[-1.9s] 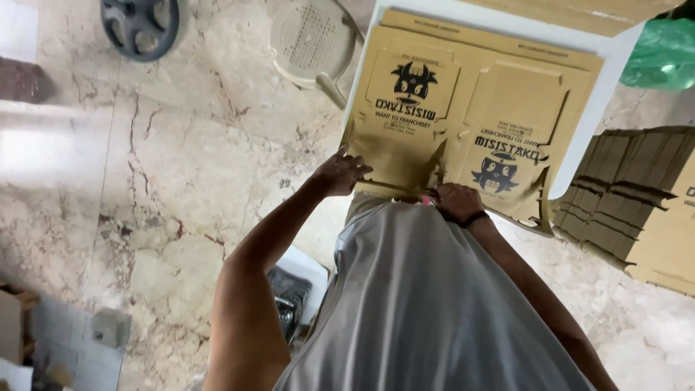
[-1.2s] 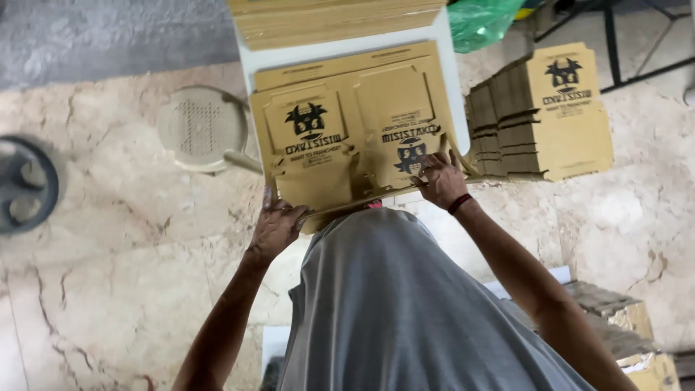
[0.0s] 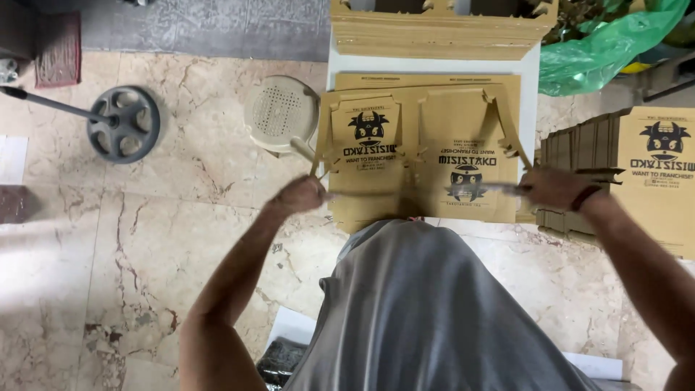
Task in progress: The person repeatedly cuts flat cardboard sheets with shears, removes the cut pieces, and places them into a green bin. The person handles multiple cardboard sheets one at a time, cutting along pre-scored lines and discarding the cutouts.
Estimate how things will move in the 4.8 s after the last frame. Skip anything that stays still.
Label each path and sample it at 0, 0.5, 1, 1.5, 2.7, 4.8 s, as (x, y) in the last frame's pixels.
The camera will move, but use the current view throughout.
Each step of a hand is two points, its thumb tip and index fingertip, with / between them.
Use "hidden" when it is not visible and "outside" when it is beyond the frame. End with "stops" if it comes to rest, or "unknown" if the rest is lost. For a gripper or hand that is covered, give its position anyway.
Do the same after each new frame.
die-cut brown cardboard sheet frames: (415, 152) (441, 52) (475, 55) (445, 119) (547, 73) (561, 109)
left hand: (337, 193)/(326, 202) (324, 39)/(304, 51) (321, 24)/(318, 46) (323, 99)/(326, 105) (393, 78)/(420, 37) (403, 145)/(425, 121)

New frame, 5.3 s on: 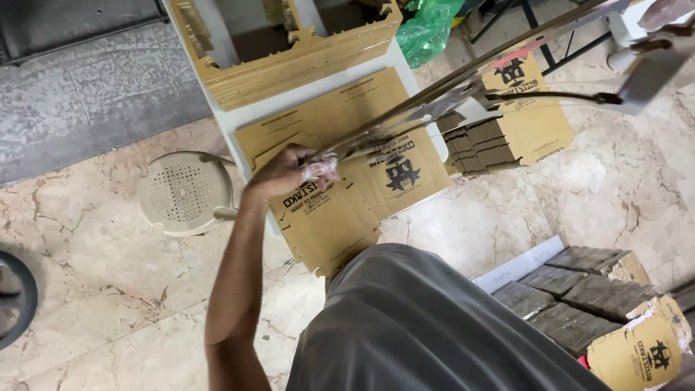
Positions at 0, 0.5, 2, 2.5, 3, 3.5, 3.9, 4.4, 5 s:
die-cut brown cardboard sheet frames: (462, 106) (412, 143) (347, 166) (348, 182) stops
left hand: (324, 173)/(333, 170) (269, 171)/(279, 171) (306, 262)/(301, 259) (315, 271)/(303, 274) (322, 266)/(306, 271) (329, 264)/(312, 267) (316, 263)/(305, 272) (315, 264)/(304, 273) (320, 266)/(307, 273)

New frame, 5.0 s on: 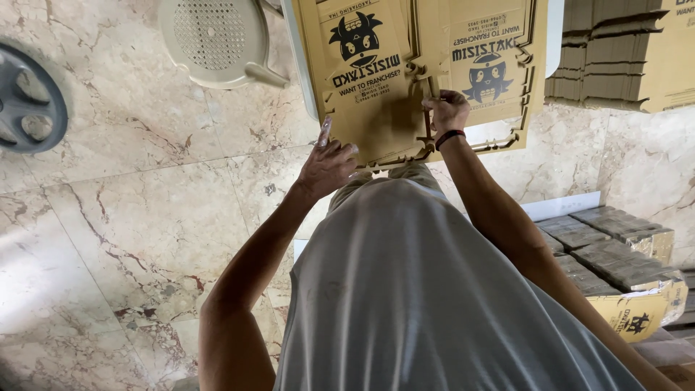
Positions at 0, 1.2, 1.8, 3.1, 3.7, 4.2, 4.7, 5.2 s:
die-cut brown cardboard sheet frames: (421, 67) (419, 71) (489, 17) outside outside outside outside outside
left hand: (367, 162)/(350, 164) (374, 149)/(353, 154) (374, 13)/(356, 39) outside outside/(297, 5) (297, 6)/(330, 1) (315, 4)/outside (308, 24)/outside
right hand: (427, 98)/(435, 94) (496, 154)/(496, 152) (648, 86)/(628, 71) outside outside outside/(682, 29) outside outside/(684, 59)

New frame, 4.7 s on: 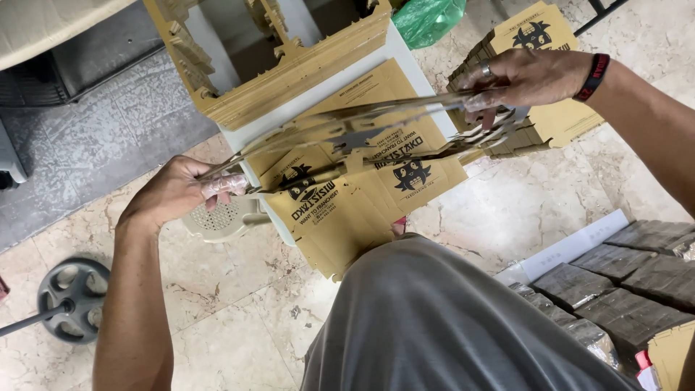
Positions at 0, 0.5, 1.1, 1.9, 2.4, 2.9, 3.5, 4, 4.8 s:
die-cut brown cardboard sheet frames: (353, 139) (354, 146) (360, 157) (367, 166) (352, 133) (341, 152) (349, 182) stops
left hand: (224, 198)/(240, 185) (224, 209)/(235, 189) (220, 218)/(229, 215) (234, 235)/(243, 217) (217, 179)/(226, 181) (314, 261)/(301, 253) (336, 268)/(320, 248) (286, 231)/(273, 202) (284, 228)/(282, 208)
right hand: (475, 105)/(462, 100) (480, 128)/(485, 137) (500, 130)/(490, 124) (515, 133)/(526, 135) (494, 63)/(482, 75) (463, 159)/(463, 152) (440, 208)/(445, 194) (437, 206)/(439, 195) (440, 182)/(447, 177)

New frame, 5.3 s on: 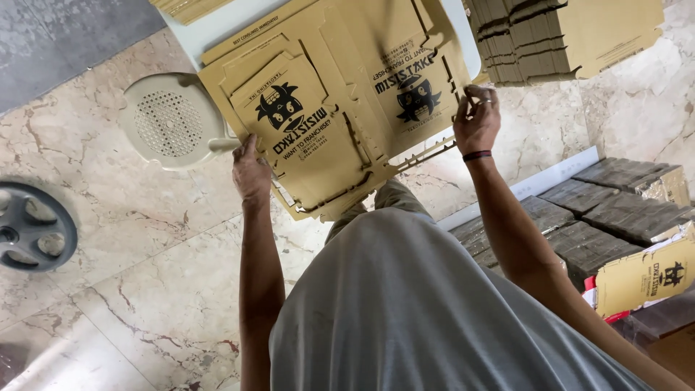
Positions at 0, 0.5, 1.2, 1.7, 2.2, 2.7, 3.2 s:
die-cut brown cardboard sheet frames: (342, 106) (343, 104) (342, 107) (340, 100) (339, 95) (331, 81) (349, 91)
left hand: (260, 159)/(256, 135) (258, 158)/(254, 132) (259, 166)/(250, 130) (250, 150)/(253, 141) (234, 160)/(233, 137) (217, 151)/(224, 129) (233, 146)/(240, 121)
right hand: (465, 100)/(467, 91) (465, 106)/(481, 98) (449, 59)/(418, 33) (445, 56)/(430, 44) (465, 29)/(440, 24) (491, 23)/(461, 9) (488, 41)/(467, 32)

